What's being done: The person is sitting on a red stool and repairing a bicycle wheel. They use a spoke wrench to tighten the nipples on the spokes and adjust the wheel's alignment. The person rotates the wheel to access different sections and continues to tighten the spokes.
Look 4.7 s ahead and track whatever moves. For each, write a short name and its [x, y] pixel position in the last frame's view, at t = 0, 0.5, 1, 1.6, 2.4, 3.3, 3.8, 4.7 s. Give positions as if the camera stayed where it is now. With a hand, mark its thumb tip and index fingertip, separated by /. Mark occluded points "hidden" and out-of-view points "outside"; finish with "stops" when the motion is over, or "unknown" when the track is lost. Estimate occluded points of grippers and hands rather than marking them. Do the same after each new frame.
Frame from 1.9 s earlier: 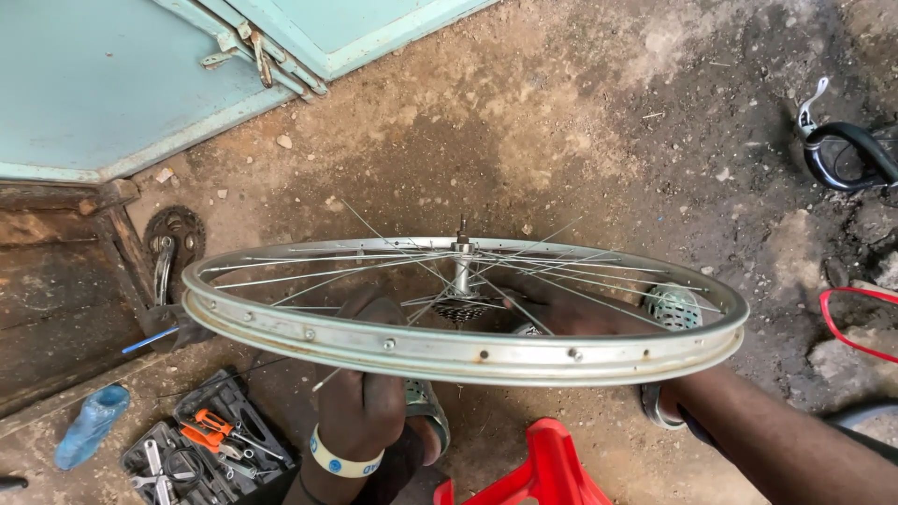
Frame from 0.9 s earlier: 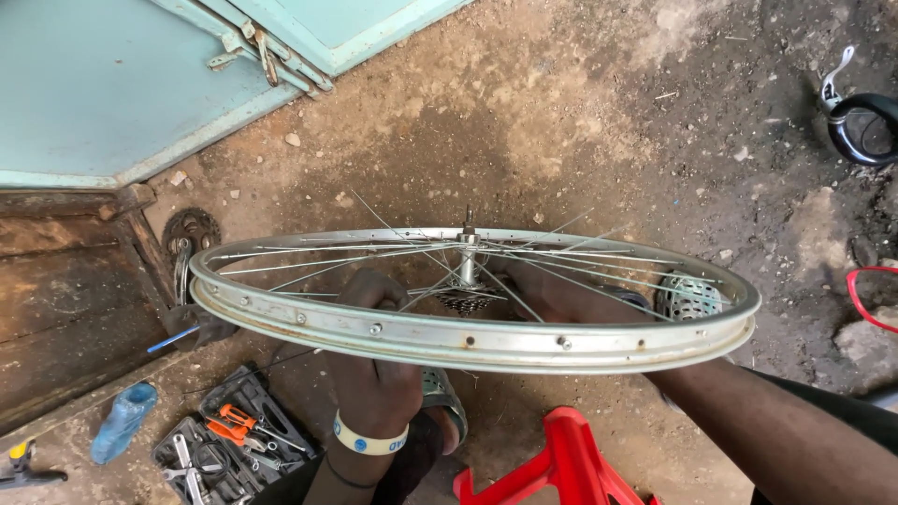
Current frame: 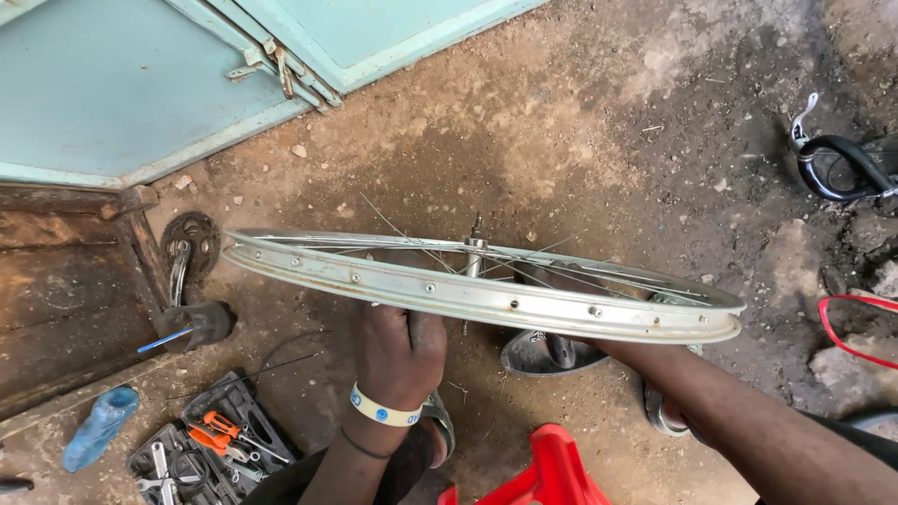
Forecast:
silver spoked bicycle wheel without tire: [477, 281] [480, 272] [479, 260] [445, 244] [449, 235] [428, 230] [424, 264] [409, 233]
left hand: [414, 295]/[423, 263] [412, 276]/[429, 309] [413, 274]/[422, 302] [401, 245]/[405, 218] [433, 220]/[410, 220] [473, 239]/[506, 206] [485, 254]/[514, 241] [455, 236]/[473, 240]
right hand: [554, 274]/[550, 269] [566, 290]/[558, 276] [623, 304]/[569, 262] [643, 282]/[670, 278] [552, 200]/[573, 196] [503, 229]/[515, 229] [491, 232]/[507, 231] [568, 372]/[571, 359]

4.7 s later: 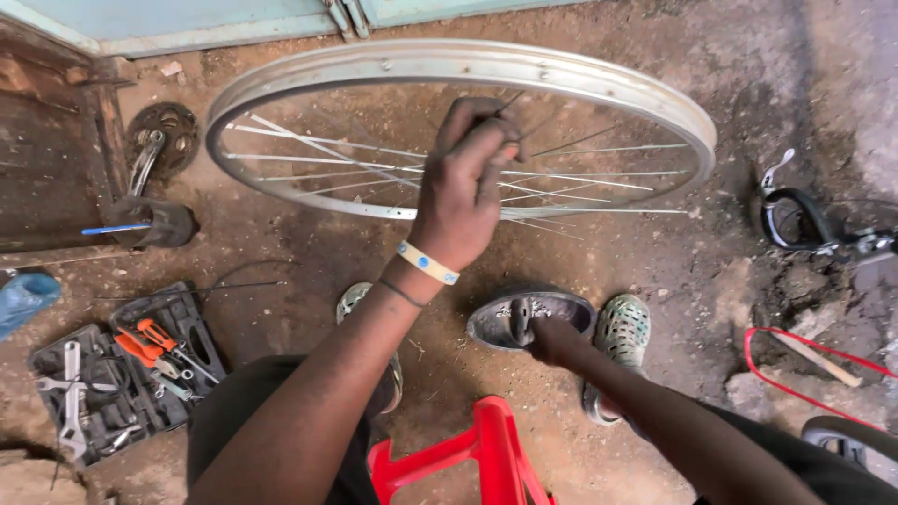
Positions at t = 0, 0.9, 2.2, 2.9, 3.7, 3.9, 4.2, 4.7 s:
silver spoked bicycle wheel without tire: [460, 135] [489, 203] [449, 200] [450, 201] [451, 244] [433, 262] [433, 278] [439, 253]
left hand: [503, 149]/[521, 155] [540, 251]/[563, 246] [519, 224]/[538, 236] [552, 217]/[554, 228] [504, 266]/[525, 255] [492, 264]/[504, 270] [492, 262]/[504, 262] [500, 256]/[521, 256]
right hand: [527, 345]/[532, 334] [494, 322]/[496, 327] [534, 310]/[541, 307] [515, 381]/[532, 376] [540, 338]/[545, 322] [558, 357]/[556, 344] [563, 378]/[567, 360] [532, 401]/[529, 395]

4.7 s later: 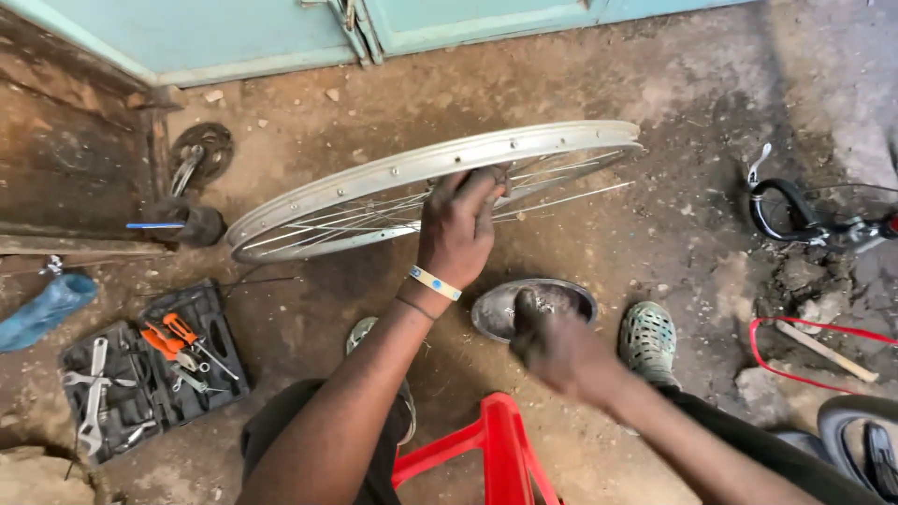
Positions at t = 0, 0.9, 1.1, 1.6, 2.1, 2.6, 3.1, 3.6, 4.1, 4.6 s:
silver spoked bicycle wheel without tire: [432, 194] [454, 206] [441, 199] [517, 124] [522, 139] [540, 122] [552, 110] [546, 104] [533, 101] [528, 103]
left hand: [485, 196]/[503, 193] [540, 187]/[551, 194] [526, 172]/[542, 170] [540, 143]/[559, 141] [541, 173]/[559, 173] [577, 134]/[587, 146] [581, 104]/[596, 125] [576, 98]/[593, 121] [577, 96]/[596, 112] [563, 95]/[575, 99]
right hand: [522, 344]/[520, 343] [636, 197]/[636, 208] [596, 180]/[592, 189] [604, 141]/[607, 139] [696, 125]/[705, 134] [718, 104]/[730, 109] [753, 88]/[758, 92] [746, 77]/[754, 82] [733, 87]/[737, 92] [710, 67]/[718, 72]

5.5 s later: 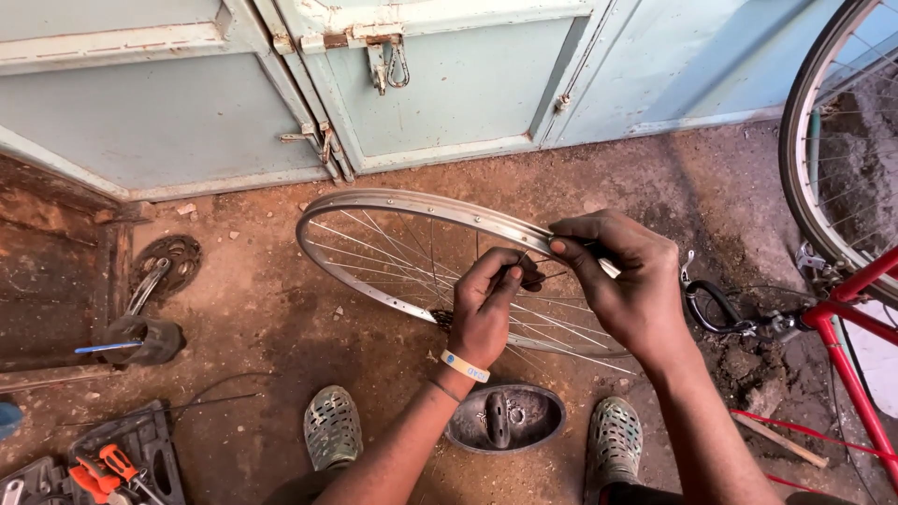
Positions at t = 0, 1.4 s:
silver spoked bicycle wheel without tire: [470, 275] [391, 422]
left hand: [517, 263]/[533, 267] [421, 389]/[443, 372]
right hand: [555, 238]/[552, 235] [420, 445]/[423, 435]

